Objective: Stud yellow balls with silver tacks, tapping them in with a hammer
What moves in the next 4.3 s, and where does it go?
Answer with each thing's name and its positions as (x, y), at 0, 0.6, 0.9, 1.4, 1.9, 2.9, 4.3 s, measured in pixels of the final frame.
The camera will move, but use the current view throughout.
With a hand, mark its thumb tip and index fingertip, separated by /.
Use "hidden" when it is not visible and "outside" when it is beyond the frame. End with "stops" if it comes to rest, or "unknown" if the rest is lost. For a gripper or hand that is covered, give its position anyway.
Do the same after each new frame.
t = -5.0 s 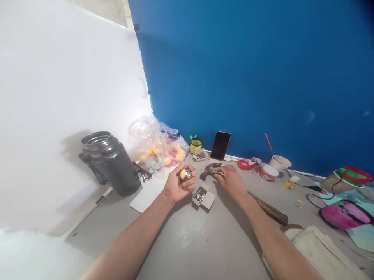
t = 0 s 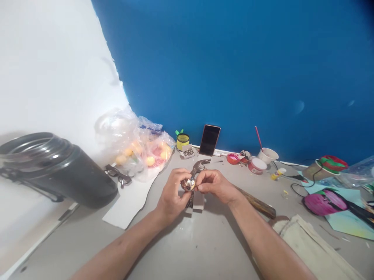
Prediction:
yellow ball studded with silver tacks: (188, 184) (184, 182) (185, 183) (185, 185) (185, 186) (184, 184) (178, 180)
claw hammer with wooden handle: (237, 190) (237, 190) (237, 190) (237, 190) (237, 190) (237, 190) (232, 170)
silver tack: (195, 186) (189, 186) (189, 187) (188, 188) (188, 190) hidden hidden
left hand: (188, 185)/(191, 181) (193, 185)/(189, 178) (193, 189)/(190, 181) (193, 190)/(189, 186) (192, 191)/(188, 188) (191, 193)/(188, 184) (186, 188)/(183, 187)
right hand: (198, 189)/(198, 186) (190, 190)/(192, 186) (189, 189)/(191, 186) (188, 191)/(191, 189) (187, 191)/(191, 190) (197, 179)/(194, 177) (204, 169)/(199, 164)

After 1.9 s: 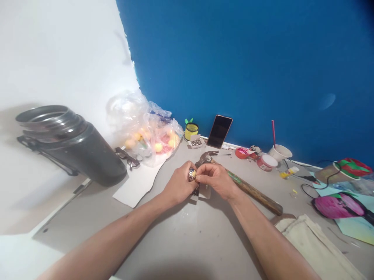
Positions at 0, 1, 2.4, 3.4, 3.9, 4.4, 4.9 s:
yellow ball studded with silver tacks: (192, 174) (191, 172) (185, 167) (189, 165) (188, 164) (184, 162) (188, 167)
claw hammer with wooden handle: (238, 181) (238, 181) (243, 161) (245, 182) (242, 185) stops
left hand: (199, 179)/(195, 176) (198, 181)/(195, 173) (193, 176)/(190, 175) (197, 174)/(196, 161) (196, 172)/(194, 162) (192, 169)/(188, 158) (189, 176)/(193, 166)
right hand: (195, 179)/(198, 178) (204, 168)/(202, 166) (213, 159)/(208, 154) (215, 167)/(214, 165) unknown

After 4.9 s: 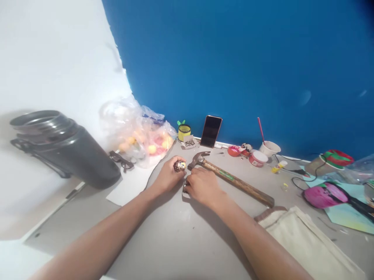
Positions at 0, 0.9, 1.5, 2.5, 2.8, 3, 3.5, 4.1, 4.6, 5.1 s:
yellow ball studded with silver tacks: (180, 166) (181, 167) (178, 163) (176, 161) (176, 163) (178, 164) (183, 168) (182, 173) stops
left hand: (181, 174)/(185, 164) (182, 176)/(186, 167) (181, 171)/(183, 160) (181, 168)/(181, 158) (180, 168)/(180, 160) (182, 170)/(184, 160) (184, 173)/(187, 161) (187, 175)/(182, 175) stops
right hand: (186, 186)/(189, 185) (183, 189)/(185, 191) (185, 185)/(185, 185) (190, 181)/(187, 184) (188, 175)/(187, 176) (188, 167)/(191, 171) (187, 170)/(189, 169) (183, 174)/(186, 175) (182, 175)/(186, 175) (186, 174)/(185, 177)

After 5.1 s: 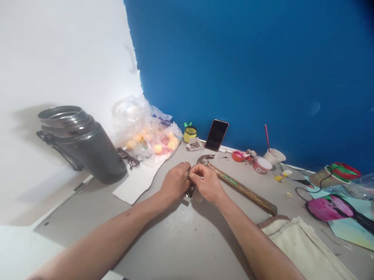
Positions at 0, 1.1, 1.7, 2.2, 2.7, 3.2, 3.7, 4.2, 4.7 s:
yellow ball studded with silver tacks: (188, 174) (183, 166) (181, 167) (186, 165) (188, 162) (183, 164) (180, 167) (187, 163) (182, 160)
claw hammer with wooden handle: (235, 184) (243, 173) (233, 167) (243, 184) (239, 186) (235, 186) stops
left hand: (184, 178)/(187, 177) (187, 171)/(185, 168) (187, 172)/(186, 167) (190, 171)/(191, 162) (194, 169)/(194, 156) (182, 160)/(189, 159) (183, 155)/(188, 165) (188, 169)/(193, 158) (186, 166)/(189, 157)
right hand: (192, 176)/(191, 178) (214, 162)/(217, 158) (205, 160)/(203, 155) (213, 167)/(212, 164) (208, 166)/(207, 164) (202, 169)/(201, 173) (189, 187)/(192, 188) (191, 190)/(191, 194) (190, 192)/(188, 195)

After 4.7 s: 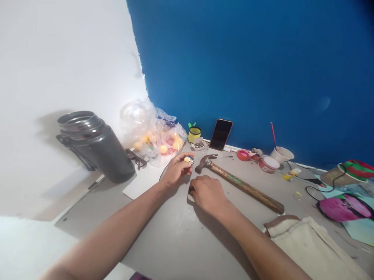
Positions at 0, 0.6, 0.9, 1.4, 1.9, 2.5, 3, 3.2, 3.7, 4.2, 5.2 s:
yellow ball studded with silver tacks: (189, 160) (191, 163) (191, 162) (192, 164) (189, 164) (188, 163) (192, 168) (192, 171) (192, 170) (196, 166) (194, 164)
small cardboard box of silver tacks: (191, 195) (191, 195) (192, 195) (190, 196) (191, 195) (199, 195) stops
silver tack: hidden hidden hidden hidden hidden hidden (203, 168) (202, 168) (201, 168) (211, 161) (209, 163)
left hand: (193, 166)/(196, 157) (195, 167)/(197, 159) (194, 167)/(196, 159) (195, 171)/(198, 161) (194, 171)/(196, 159) (193, 173)/(194, 162) (202, 171)/(201, 170) (201, 171)/(201, 172) (199, 170)/(200, 170) (205, 172)/(202, 161) (201, 171)/(200, 162)
right hand: (197, 191)/(195, 194) (199, 190)/(194, 193) (196, 188)/(195, 191) (197, 189)/(194, 192) (197, 188)/(195, 191) (197, 178)/(196, 182) (201, 165)/(204, 168) (202, 166)/(204, 168) (200, 166)/(202, 168) (212, 160)/(211, 164) (210, 164)/(210, 165)

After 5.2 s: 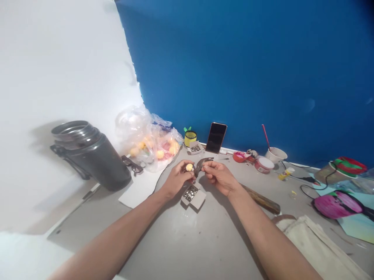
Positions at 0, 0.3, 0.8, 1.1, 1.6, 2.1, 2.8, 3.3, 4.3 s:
yellow ball studded with silver tacks: (189, 168) (188, 169) (189, 171) (192, 174) (191, 174) (190, 176) stops
silver tack: (203, 166) (202, 168) (199, 173) (200, 173) (195, 175) (193, 177) (193, 177) hidden hidden
left hand: (195, 174)/(194, 165) (195, 177)/(195, 167) (192, 177)/(193, 169) (196, 182)/(197, 174) (194, 180)/(194, 175) (195, 180)/(192, 179) (197, 180)/(189, 181) (193, 180)/(190, 180) (192, 182)/(191, 180)
right hand: (203, 167)/(204, 168) (202, 169)/(203, 169) (200, 173)/(200, 174) (199, 173)/(201, 174) (194, 176)/(197, 176) (193, 178)/(195, 178) (191, 180)/(195, 182) (190, 180)/(194, 182) (191, 175)/(195, 174)

